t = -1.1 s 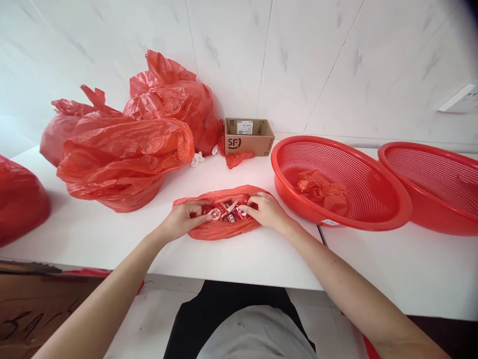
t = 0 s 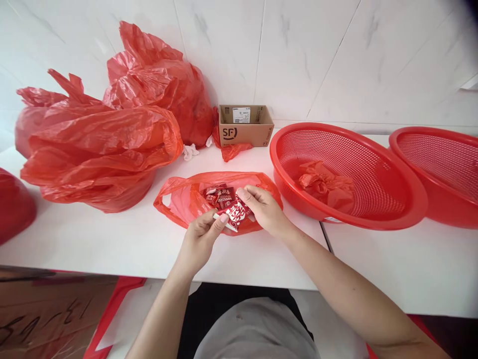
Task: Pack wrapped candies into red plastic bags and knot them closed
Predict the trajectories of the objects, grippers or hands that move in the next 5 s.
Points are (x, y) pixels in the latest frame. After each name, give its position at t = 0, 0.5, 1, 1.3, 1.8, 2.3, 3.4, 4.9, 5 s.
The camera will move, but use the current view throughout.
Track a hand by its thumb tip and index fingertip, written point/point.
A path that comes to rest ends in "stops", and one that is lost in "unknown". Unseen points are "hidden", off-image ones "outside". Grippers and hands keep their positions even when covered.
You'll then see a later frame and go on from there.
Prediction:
red candy packet with large white circle: (235, 214) (239, 208) (246, 195) (244, 206) hidden hidden hidden hidden hidden
red candy packet with four white circles: hidden hidden hidden (229, 208) (231, 210) (233, 201) (223, 217) (228, 218) (241, 203)
left hand: (228, 215)/(228, 230) (238, 226)/(240, 231) (228, 226)/(229, 227) (228, 230)/(226, 217) (226, 229)/(221, 230) (221, 226)/(218, 230) (209, 213)/(209, 229) (212, 221)/(224, 233) (209, 221)/(221, 226)
right hand: (238, 189)/(250, 205) (248, 183)/(259, 203) (253, 178)/(268, 196) (250, 188)/(248, 188) (231, 221)/(230, 204) (236, 199)/(238, 207) (232, 201)/(235, 217) (236, 199)/(246, 217) (243, 192)/(252, 206)

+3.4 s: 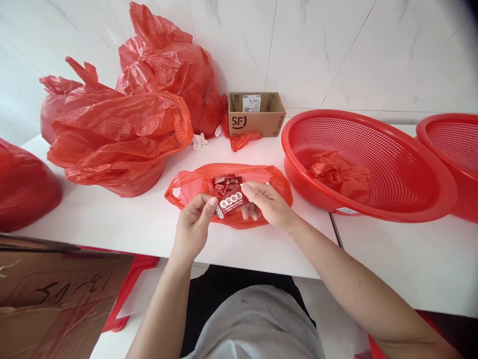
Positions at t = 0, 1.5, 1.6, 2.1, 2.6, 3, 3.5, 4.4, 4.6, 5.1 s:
red candy packet with four white circles: (232, 202) (236, 204) (250, 190) (259, 189) (259, 189) (259, 189) (259, 189) hidden hidden hidden
small red and white wrapped candy: hidden hidden hidden (226, 207) (224, 206) (232, 206) (226, 207) (250, 190) (253, 190) hidden
left hand: (217, 198)/(217, 214) (221, 206)/(232, 219) (218, 207)/(229, 212) (221, 224)/(223, 222) (215, 218)/(214, 219) (220, 211)/(223, 216) (216, 209)/(217, 217) (221, 210)/(223, 210) (218, 209)/(221, 205) (228, 192)/(227, 186)
right hand: (241, 186)/(244, 204) (245, 185)/(254, 203) (252, 180)/(260, 194) (229, 209)/(228, 201) (230, 208)/(228, 201) (236, 203)/(228, 201) (235, 203)/(238, 217) (249, 190)/(254, 201) (256, 184)/(256, 185) (246, 193)/(243, 190)

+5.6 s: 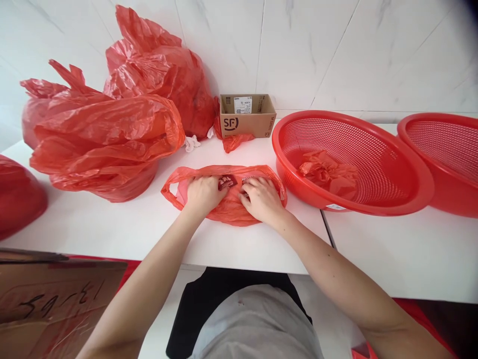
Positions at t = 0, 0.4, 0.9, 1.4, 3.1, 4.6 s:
dark red candy packet with cream label: (226, 182) (222, 192) (226, 199) (245, 186) (239, 191) (236, 217)
crumpled white tissue: (192, 143) (192, 143) (192, 143) (192, 143) hidden (233, 193)
left hand: (227, 186)/(221, 185) (212, 187)/(226, 196) (224, 216)/(222, 222) (218, 201)/(225, 194) unknown
right hand: (242, 193)/(242, 194) (240, 180)/(233, 183) (236, 184)/(244, 197) (250, 177)/(250, 185) (245, 181)/(240, 176) (233, 193)/(221, 182)

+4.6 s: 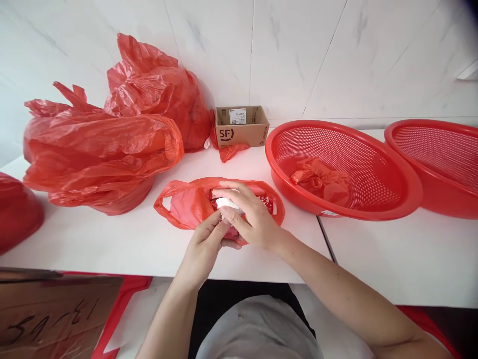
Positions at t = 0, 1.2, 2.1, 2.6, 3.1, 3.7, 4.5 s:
dark red candy packet with cream label: (231, 227) (241, 218) (233, 218) hidden hidden (229, 223) (225, 224)
crumpled white tissue: (227, 203) (247, 188) (243, 192) (219, 225) (217, 215) (234, 200) (244, 196)
left hand: (231, 218)/(241, 219) (230, 208)/(247, 207) (226, 208)/(237, 207) (203, 201)/(224, 200) (212, 205)/(226, 194) (221, 207)/(236, 204) (214, 204)/(229, 204)
right hand: (227, 204)/(216, 193) (245, 187)/(236, 172) (238, 187)/(231, 186) (217, 226)/(205, 215) (217, 218)/(213, 215) (238, 194)/(239, 199) (239, 188)/(237, 189)

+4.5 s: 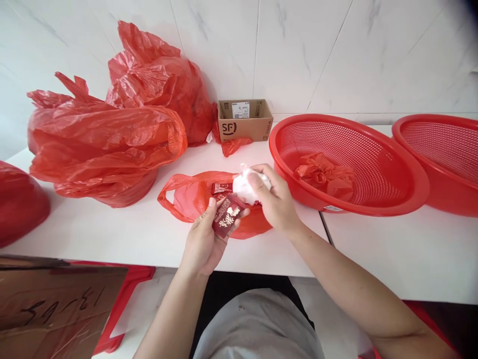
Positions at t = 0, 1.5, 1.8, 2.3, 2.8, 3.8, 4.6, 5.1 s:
small red plastic bag: (214, 202) (214, 202) (214, 202) (214, 202) (225, 205) (215, 204) stops
dark red candy packet with cream label: (229, 216) (220, 209) (236, 193) (229, 204) (245, 196) hidden hidden hidden
crumpled white tissue: (249, 185) (234, 206) (244, 209) (249, 199) (245, 201) (235, 206) (230, 209) (235, 196)
left hand: (218, 196)/(232, 197) (190, 195)/(219, 184) (220, 206)/(221, 191) (219, 203)/(218, 209) (218, 188)/(226, 188) (236, 215)/(244, 209) (233, 214)/(234, 205) (241, 220)/(232, 203)
right hand: (244, 180)/(241, 182) (216, 218)/(214, 199) (229, 194)/(240, 212) (227, 199)/(237, 204) (249, 180)/(243, 178) (227, 201)/(219, 194) (225, 209)/(215, 181) (239, 186)/(211, 191)

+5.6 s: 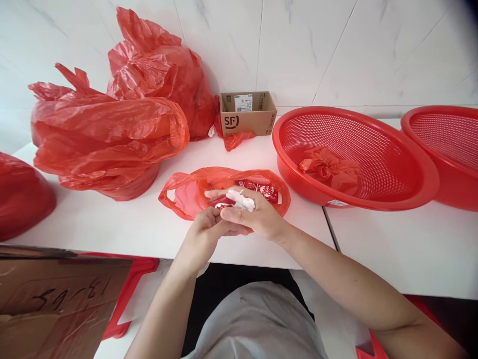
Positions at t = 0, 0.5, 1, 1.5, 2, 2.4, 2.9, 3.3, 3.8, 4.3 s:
white and red candy packet: (226, 205) (237, 203) (241, 196) (236, 209) (237, 199) (238, 198) (244, 189) (242, 192) hidden hidden
crumpled white tissue: (241, 200) (244, 222) (227, 222) (227, 190) (222, 208) (235, 220) (207, 124) (207, 140) stops
left hand: (243, 215)/(243, 217) (235, 201)/(246, 198) (223, 197)/(224, 208) (229, 200)/(235, 191) (229, 203)/(230, 201) (242, 207)/(239, 215) (202, 137)/(205, 137) (216, 168)/(221, 165) (206, 206)/(201, 215) (204, 193)/(198, 193)
right hand: (223, 204)/(210, 199) (232, 188)/(224, 192) (240, 181)/(230, 180) (231, 192)/(219, 185) (237, 186)/(224, 182) (244, 178)/(231, 177) (244, 184)/(240, 185) (245, 184)/(236, 181) (227, 198)/(222, 194) (234, 189)/(226, 187)

